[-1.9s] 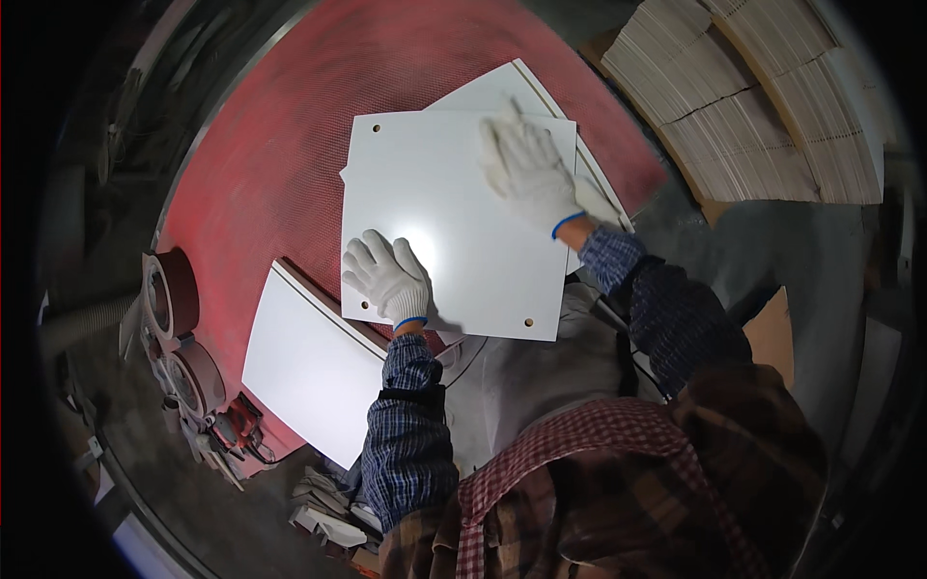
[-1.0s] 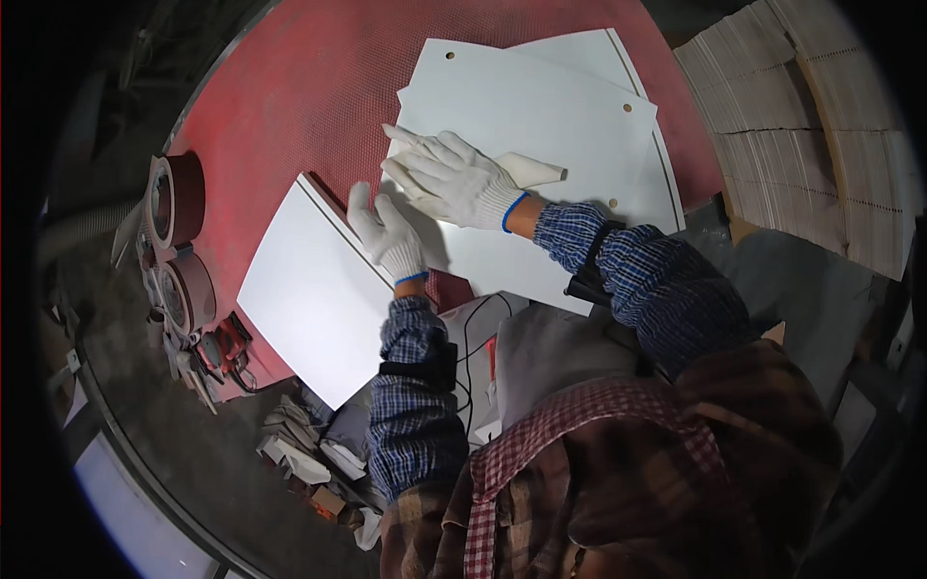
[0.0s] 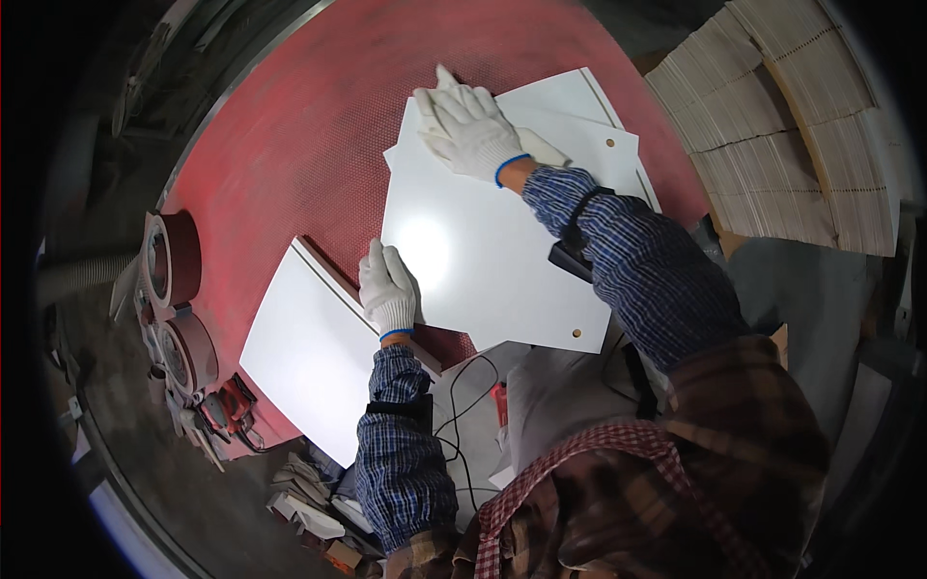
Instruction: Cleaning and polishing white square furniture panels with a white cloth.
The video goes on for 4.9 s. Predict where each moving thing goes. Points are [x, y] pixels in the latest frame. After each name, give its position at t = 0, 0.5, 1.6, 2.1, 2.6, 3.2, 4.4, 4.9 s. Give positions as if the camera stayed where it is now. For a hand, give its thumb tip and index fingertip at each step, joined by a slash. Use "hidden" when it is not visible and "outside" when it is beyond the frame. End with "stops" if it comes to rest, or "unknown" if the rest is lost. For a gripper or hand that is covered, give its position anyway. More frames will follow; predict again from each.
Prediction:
white cloth: [461, 127] [456, 324] [677, 294] [807, 130] [824, 73] [864, 225] [479, 365] [484, 340]
white square panel: [504, 224] [503, 211] [536, 201] [636, 3] [673, 9] outside [333, 362] [343, 330]
left hand: [388, 253]/[374, 240] [318, 262]/[328, 248] [411, 255]/[392, 224] [458, 157]/[498, 156] [712, 186]/[702, 192] [730, 164]/[679, 124] [309, 434]/[312, 419] [306, 407]/[307, 417]
right hand: [431, 137]/[430, 90] [470, 361]/[423, 331] [675, 308]/[673, 266] [790, 98]/[779, 57] [802, 41]/[788, 22] [876, 191]/[877, 158] [439, 358]/[440, 344] [461, 319]/[454, 305]

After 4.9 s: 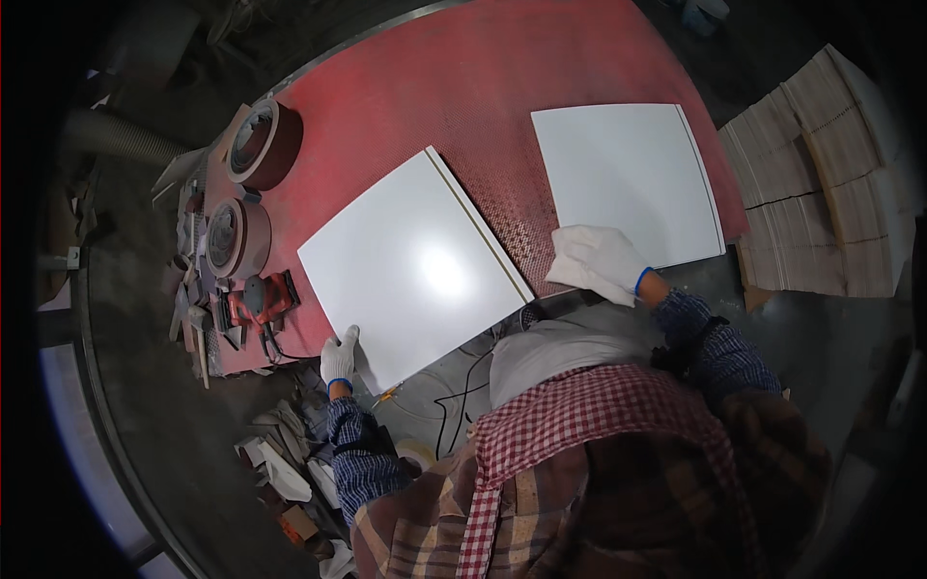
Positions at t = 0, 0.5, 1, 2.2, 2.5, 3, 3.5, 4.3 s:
white cloth: [582, 271] [631, 250] [468, 302] [485, 288] [472, 279] [479, 299] [474, 382] [665, 193]
left hand: [352, 328]/[343, 344] [356, 330]/[334, 336] [368, 326]/[345, 339] [368, 321]/[347, 318] [368, 321]/[346, 319] [368, 328]/[346, 326] [366, 332]/[349, 331] [591, 233]/[580, 210]
right hand: [572, 245]/[562, 239] [633, 230]/[630, 210] [454, 310]/[455, 298] [470, 299]/[450, 292] [463, 293]/[451, 284] [457, 307]/[446, 294] [465, 399]/[460, 392] [653, 199]/[646, 167]

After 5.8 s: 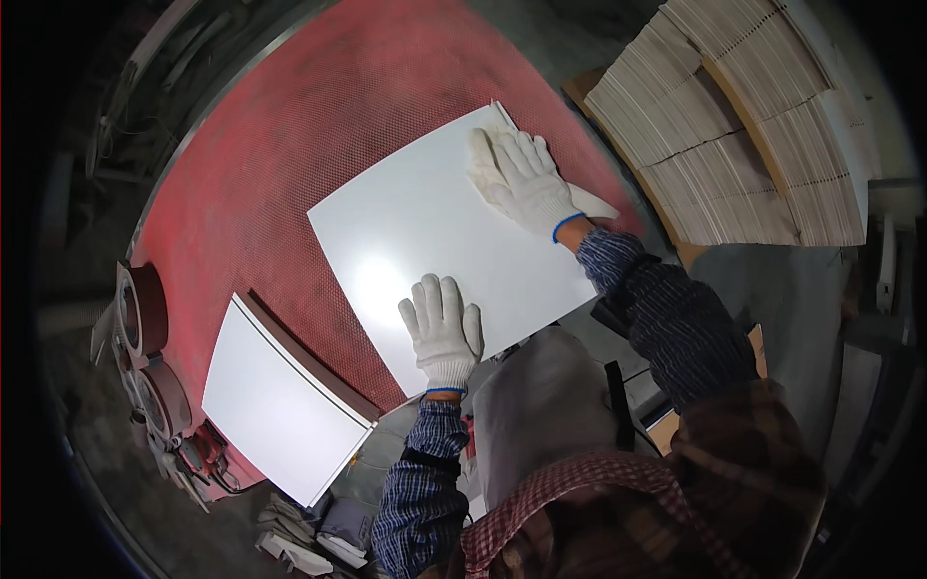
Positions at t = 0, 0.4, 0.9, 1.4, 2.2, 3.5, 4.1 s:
white cloth: [507, 177] [501, 210] [363, 180] [385, 363] [597, 256] [481, 390] [459, 219]
white square panel: [452, 243] [452, 243] [452, 243] [452, 243] [457, 245] [291, 320] [417, 270]
left hand: [471, 307]/[448, 281] [468, 308]/[446, 283] [478, 311]/[452, 285] [505, 406]/[498, 383] [405, 357]/[391, 359] [340, 410]/[323, 395] [416, 363]/[425, 348]
right hand: [497, 187]/[499, 142] [498, 239]/[499, 193] [362, 204]/[353, 169] [397, 385]/[373, 375] [593, 281]/[602, 262] [480, 435]/[491, 368] [453, 243]/[423, 210]

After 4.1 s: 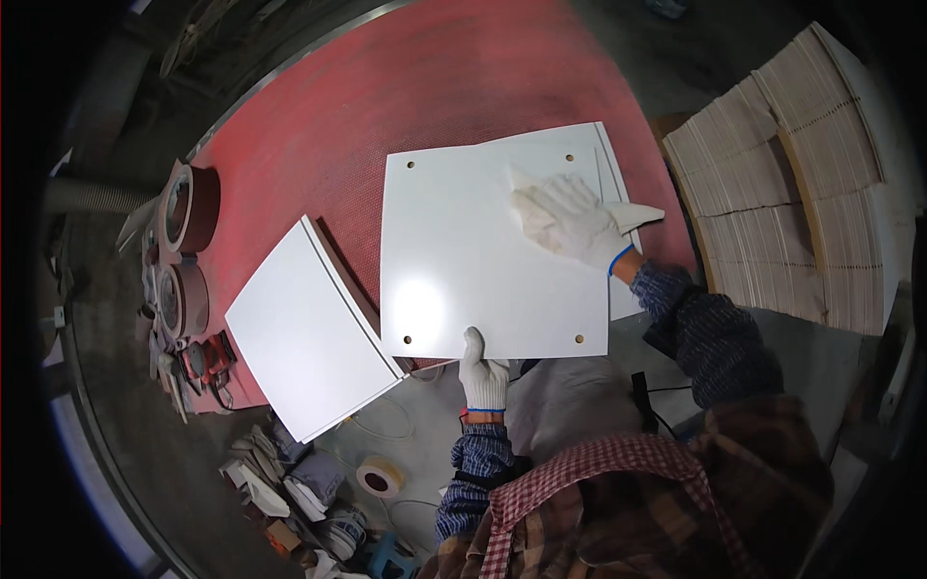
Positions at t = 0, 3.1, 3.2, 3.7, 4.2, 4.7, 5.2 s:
white cloth: [550, 211] [474, 326] [440, 346] [655, 285] [643, 324] [572, 346] [495, 366]
white square panel: [495, 246] [517, 236] [505, 241] [524, 244] [479, 240] [435, 248] [291, 339]
left hand: [468, 330]/[477, 320] [530, 366]/[534, 350] [534, 367]/[538, 351] [513, 329]/[528, 328] [477, 310]/[476, 305] [384, 428]/[353, 416] [344, 420]/[340, 395]
right hand: [539, 230]/[521, 193] [485, 360]/[463, 339] [463, 367]/[444, 351] [654, 312]/[665, 283] [622, 277]/[601, 278] [476, 227]/[456, 204] [380, 300]/[375, 292]

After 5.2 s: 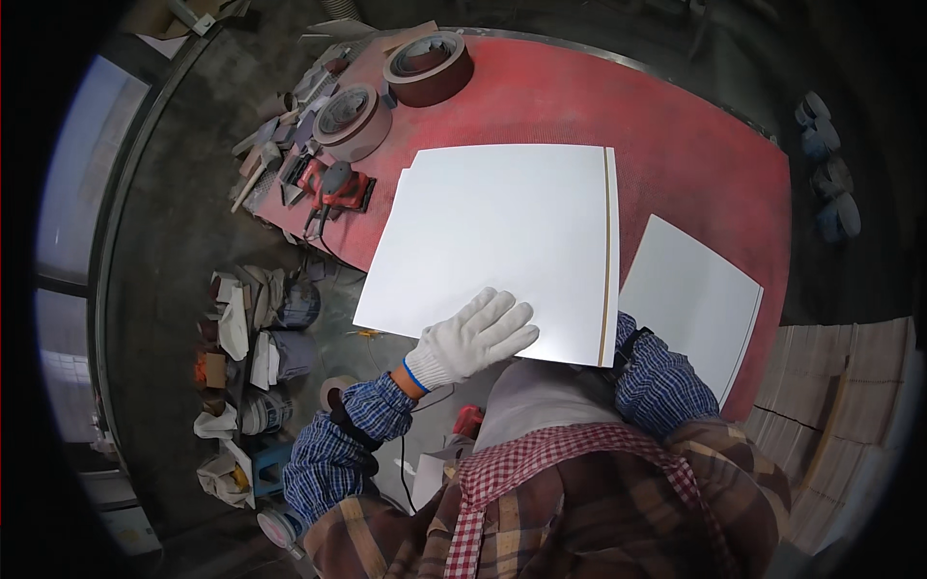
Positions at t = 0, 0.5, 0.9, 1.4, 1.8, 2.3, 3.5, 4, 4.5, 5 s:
white cloth: [606, 389] [547, 362] [688, 409] [677, 390] [552, 356] [548, 365] [676, 323] [707, 317] [690, 311] [673, 241]
white square panel: [500, 249] [472, 246] [469, 251] [467, 242] [465, 245] [464, 248] [476, 255] stops
left hand: [497, 346]/[533, 325] [454, 332]/[485, 311] [463, 339]/[487, 318] [421, 273]/[401, 251] [384, 287]/[376, 289] [383, 293]/[378, 296] [629, 353]/[636, 324] [635, 350]/[643, 322] [638, 352]/[645, 324] [629, 354]/[634, 327]
right hand: [574, 281]/[564, 272] [548, 299]/[533, 295] [696, 397]/[695, 381] [686, 373]/[686, 357] [544, 324]/[556, 323] [539, 337]/[555, 331] [660, 349]/[660, 333] [716, 295]/[718, 287] [670, 328]/[683, 302] [657, 257]/[665, 238]

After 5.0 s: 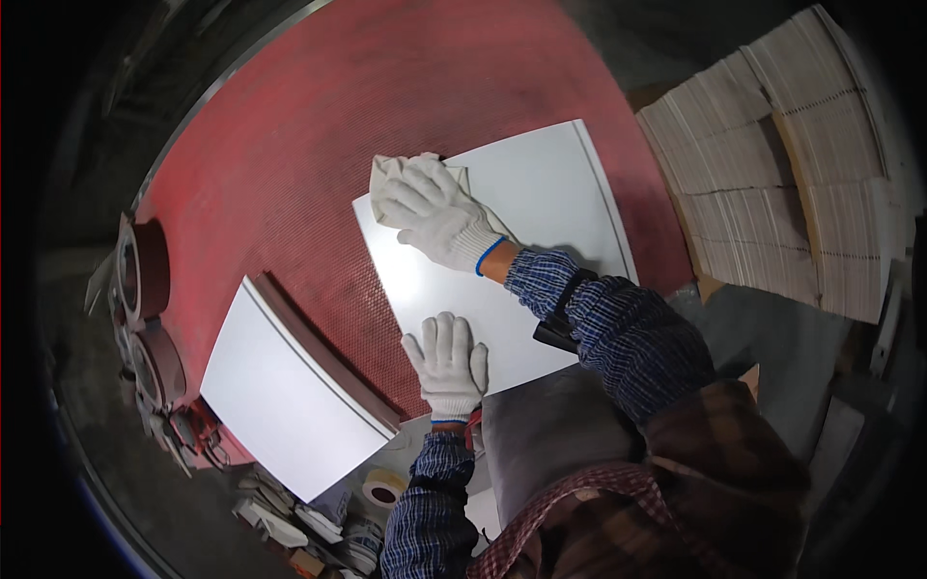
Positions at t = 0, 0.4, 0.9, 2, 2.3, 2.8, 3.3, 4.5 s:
white cloth: [411, 191] [611, 227] [478, 155] [432, 370] [597, 294] [416, 177] [484, 354] [416, 573]
white square panel: [495, 258] [495, 258] [495, 258] [495, 258] [495, 258] [495, 258] [495, 258] [328, 358]
left hand: [482, 348]/[461, 319] [476, 343]/[458, 319] [481, 346]/[464, 321] [414, 396]/[392, 377] [444, 350]/[425, 329] [451, 354]/[433, 332] [418, 378]/[390, 362] [391, 427]/[367, 383]
right hand: [411, 229]/[398, 202] [586, 259]/[588, 219] [462, 194]/[453, 167] [449, 381]/[437, 362] [577, 328]/[572, 301] [407, 217]/[394, 189] [493, 387]/[478, 366] [430, 573]/[394, 565]

